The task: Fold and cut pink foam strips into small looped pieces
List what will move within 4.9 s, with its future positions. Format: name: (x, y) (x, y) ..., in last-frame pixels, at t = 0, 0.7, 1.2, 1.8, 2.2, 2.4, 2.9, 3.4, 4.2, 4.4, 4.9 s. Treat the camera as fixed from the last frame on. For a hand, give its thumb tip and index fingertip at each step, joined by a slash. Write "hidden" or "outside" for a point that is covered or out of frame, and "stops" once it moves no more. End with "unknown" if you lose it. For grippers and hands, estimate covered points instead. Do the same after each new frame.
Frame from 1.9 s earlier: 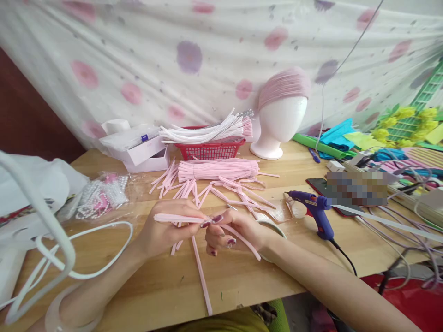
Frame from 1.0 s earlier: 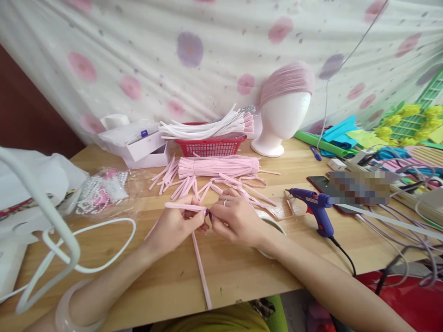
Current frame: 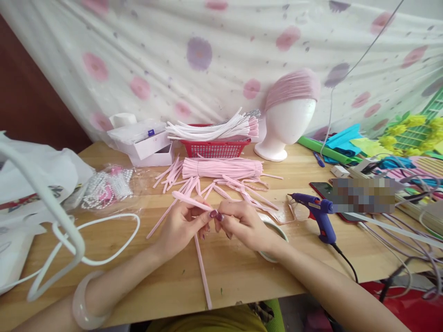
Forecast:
pink foam strip folded into a loop: (210, 210) (204, 215) (208, 221) (210, 224) (207, 219) (204, 216) (214, 208) (208, 214) (210, 213) (213, 210) (209, 208)
left hand: (220, 213)/(212, 216) (212, 213)/(198, 233) (214, 222)/(213, 238) (213, 225)/(211, 234) (214, 217)/(210, 234) (214, 212)/(205, 233) (201, 193)/(196, 202) (192, 190)/(189, 194) (206, 199)/(205, 205) (211, 208)/(207, 203) (209, 206)/(208, 202)
right hand: (218, 217)/(222, 233) (215, 226)/(222, 239) (217, 229)/(223, 242) (219, 226)/(228, 237) (214, 225)/(219, 242) (216, 227)/(222, 240) (222, 212)/(229, 231) (211, 218)/(218, 236) (209, 216)/(206, 228) (211, 216)/(211, 227) (209, 215)/(213, 222)

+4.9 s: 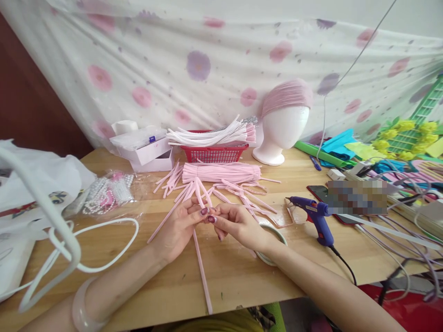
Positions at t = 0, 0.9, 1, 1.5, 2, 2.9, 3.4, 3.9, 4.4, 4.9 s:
pink foam strip folded into a loop: (209, 212) (210, 213) (208, 213) (208, 214) (208, 214) (204, 211) (203, 206) stops
left hand: (209, 210)/(207, 206) (209, 207)/(209, 202) (212, 214)/(214, 206) (212, 216)/(211, 216) (212, 218)/(209, 218) (206, 215)/(208, 217) (210, 210)/(207, 210) (210, 210)/(207, 207) (207, 209)/(209, 208) (205, 206)/(209, 208)
right hand: (209, 218)/(213, 225) (211, 219)/(214, 226) (209, 221)/(214, 230) (213, 224)/(208, 233) (214, 220)/(212, 234) (214, 221)/(211, 230) (220, 212)/(214, 218) (217, 214)/(213, 219) (217, 213)/(210, 221) (215, 212)/(209, 217)

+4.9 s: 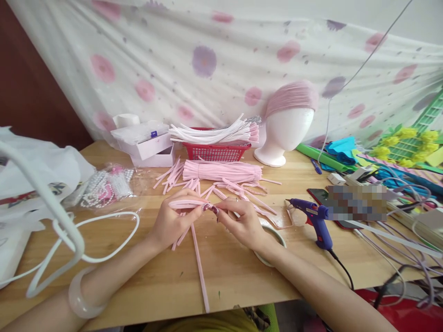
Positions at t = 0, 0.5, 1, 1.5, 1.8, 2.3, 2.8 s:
pink foam strip folded into a loop: (201, 204) (201, 206) (205, 215) (228, 190) (226, 191) hidden hidden
straight pink foam strip: hidden hidden hidden (192, 219) (189, 219) (197, 205) (213, 208)
left hand: (205, 205)/(209, 207) (206, 207)/(208, 210) (207, 215)/(209, 222) (198, 203)/(198, 201) (193, 213)/(193, 216) (194, 207)/(196, 208) (210, 213)/(200, 197)
right hand: (215, 211)/(209, 216) (219, 215)/(216, 222) (223, 218)/(227, 227) (238, 190)/(238, 198) (239, 190)/(238, 192) (227, 192)/(223, 192) (218, 202)/(215, 209)

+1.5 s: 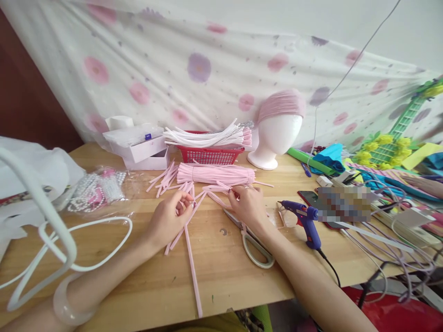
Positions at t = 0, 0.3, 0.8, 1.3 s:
straight pink foam strip: (186, 221) (182, 222) (191, 207) (207, 210)
left hand: (192, 205)/(192, 203) (187, 216)/(187, 219) (188, 210)/(190, 211) (204, 215)/(194, 200)
right hand: (232, 192)/(232, 200) (233, 192)/(232, 194) (221, 194)/(217, 194) (212, 204)/(208, 211)

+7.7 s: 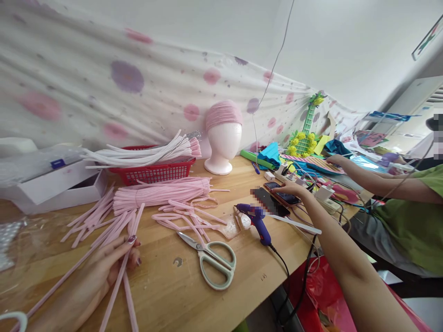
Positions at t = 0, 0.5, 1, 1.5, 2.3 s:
left hand: (139, 241)/(138, 246) (140, 244)/(139, 243) (145, 230)/(147, 233) (147, 232)/(149, 238) (148, 233)/(146, 245)

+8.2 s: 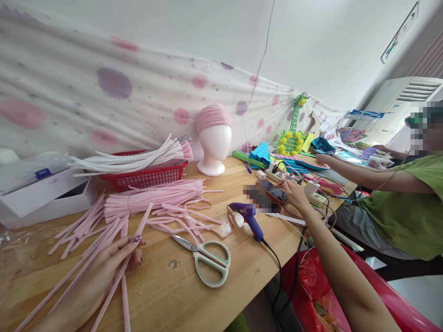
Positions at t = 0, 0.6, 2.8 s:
straight pink foam strip: hidden (126, 263) (126, 254)
right hand: (283, 181)/(277, 188) (278, 182)/(273, 188) (166, 227)/(160, 208)

